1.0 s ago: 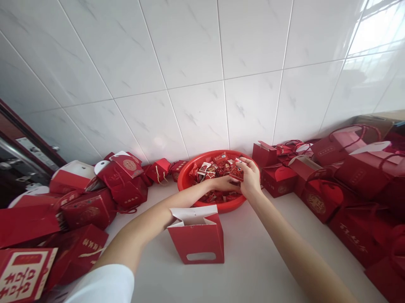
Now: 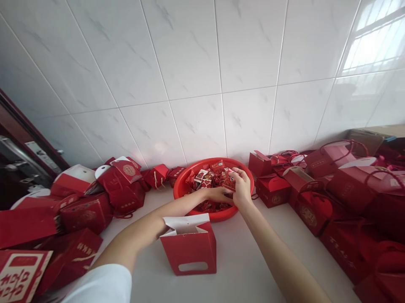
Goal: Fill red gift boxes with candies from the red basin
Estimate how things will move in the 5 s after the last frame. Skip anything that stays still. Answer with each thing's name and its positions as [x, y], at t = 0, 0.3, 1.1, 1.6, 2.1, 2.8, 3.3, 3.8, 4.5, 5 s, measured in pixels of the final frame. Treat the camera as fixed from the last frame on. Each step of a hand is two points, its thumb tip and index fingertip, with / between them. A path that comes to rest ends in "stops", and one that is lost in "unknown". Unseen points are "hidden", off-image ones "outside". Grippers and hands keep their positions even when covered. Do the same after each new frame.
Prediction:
bunch of red wrapped candies: [230, 178] [229, 178] [230, 180] [229, 178] [220, 179] [215, 181] [216, 180] [222, 180] [216, 181] [226, 178]
left hand: [233, 206]/[234, 207] [233, 205]/[235, 207] [232, 207]/[231, 206] [218, 190]/[221, 184] [206, 178]/[206, 170] [205, 179]/[207, 169] [206, 180]/[205, 184] [207, 181]/[208, 183] [205, 177]/[208, 176] unknown
right hand: [229, 173]/[233, 170] [230, 172]/[233, 170] [232, 176]/[234, 170] [229, 174]/[235, 168] [220, 175]/[224, 168] [213, 180]/[217, 176] [213, 178]/[219, 176] [218, 175]/[222, 173] [212, 178]/[216, 176] [224, 170]/[228, 172]

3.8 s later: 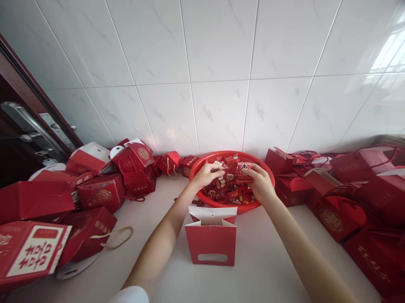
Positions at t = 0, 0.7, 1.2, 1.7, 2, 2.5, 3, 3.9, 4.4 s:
right hand: [242, 167]/[244, 166] [237, 170]/[238, 168] [248, 163]/[250, 165] [250, 167]/[251, 167] [250, 167]/[252, 166] [248, 167]/[252, 168] stops

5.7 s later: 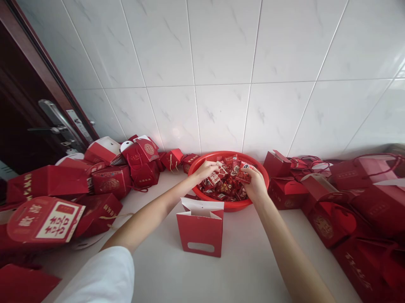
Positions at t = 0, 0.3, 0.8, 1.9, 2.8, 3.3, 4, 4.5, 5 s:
left hand: [218, 170]/[220, 173] [216, 179]/[221, 184] [210, 190]/[216, 187] [215, 187]/[223, 190] [225, 175]/[228, 173] [228, 175]/[230, 166] [224, 169]/[229, 164] [213, 192]/[217, 191] [212, 193]/[215, 194]

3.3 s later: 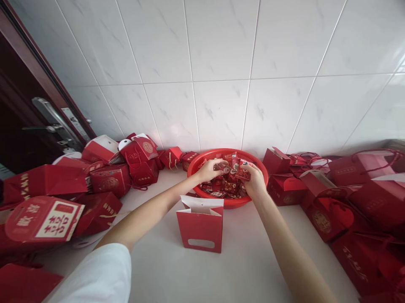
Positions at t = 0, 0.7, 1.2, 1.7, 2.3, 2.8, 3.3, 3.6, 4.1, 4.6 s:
red gift box with oval window: [201, 226] [201, 226] [201, 226] [201, 226] [201, 226] [201, 226] [203, 226] [220, 223] [227, 221] [227, 222]
bunch of red wrapped candies: [242, 170] [242, 170] [244, 171] [244, 172] [243, 172] [245, 166] [241, 182] [230, 187] [235, 187] [235, 191]
left hand: [227, 172]/[229, 164] [223, 167]/[228, 161] [212, 189]/[217, 189] [212, 190]/[215, 192] [223, 173]/[218, 176] [204, 203]/[206, 206] [192, 208]/[200, 207] [213, 212]/[221, 195] [221, 209]/[228, 194] [220, 210]/[229, 192]
right hand: [240, 166]/[243, 164] [239, 165]/[244, 164] [241, 165]/[245, 164] [240, 165]/[244, 164] [241, 165]/[245, 164] [245, 160]/[250, 160] [231, 182]/[235, 170] [223, 193]/[222, 179] [228, 192]/[227, 186] [231, 194]/[224, 187]

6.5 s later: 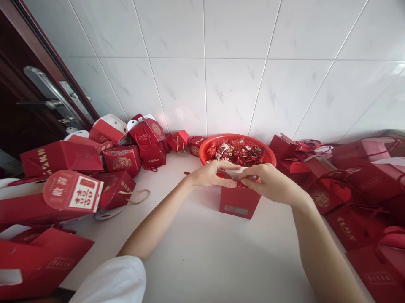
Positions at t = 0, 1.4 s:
right hand: [245, 179]/[237, 188] [253, 176]/[252, 178]

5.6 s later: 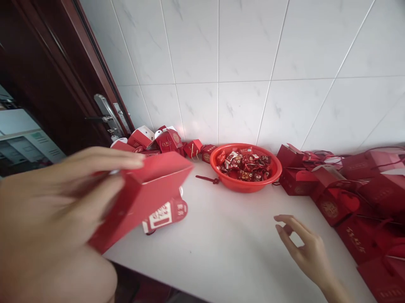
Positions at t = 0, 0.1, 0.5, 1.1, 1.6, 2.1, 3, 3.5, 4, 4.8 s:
red gift box with oval window: hidden [189, 198] [243, 211] [243, 218] [241, 215] [236, 206] [231, 209] stops
right hand: [278, 226]/[275, 221] [271, 229]/[269, 216] [249, 238]/[259, 203] [257, 225]/[245, 225] [257, 215]/[245, 206] [251, 222]/[242, 199] [259, 160]/[256, 153] [253, 156]/[251, 152] [249, 156]/[248, 156] [246, 161]/[247, 162]

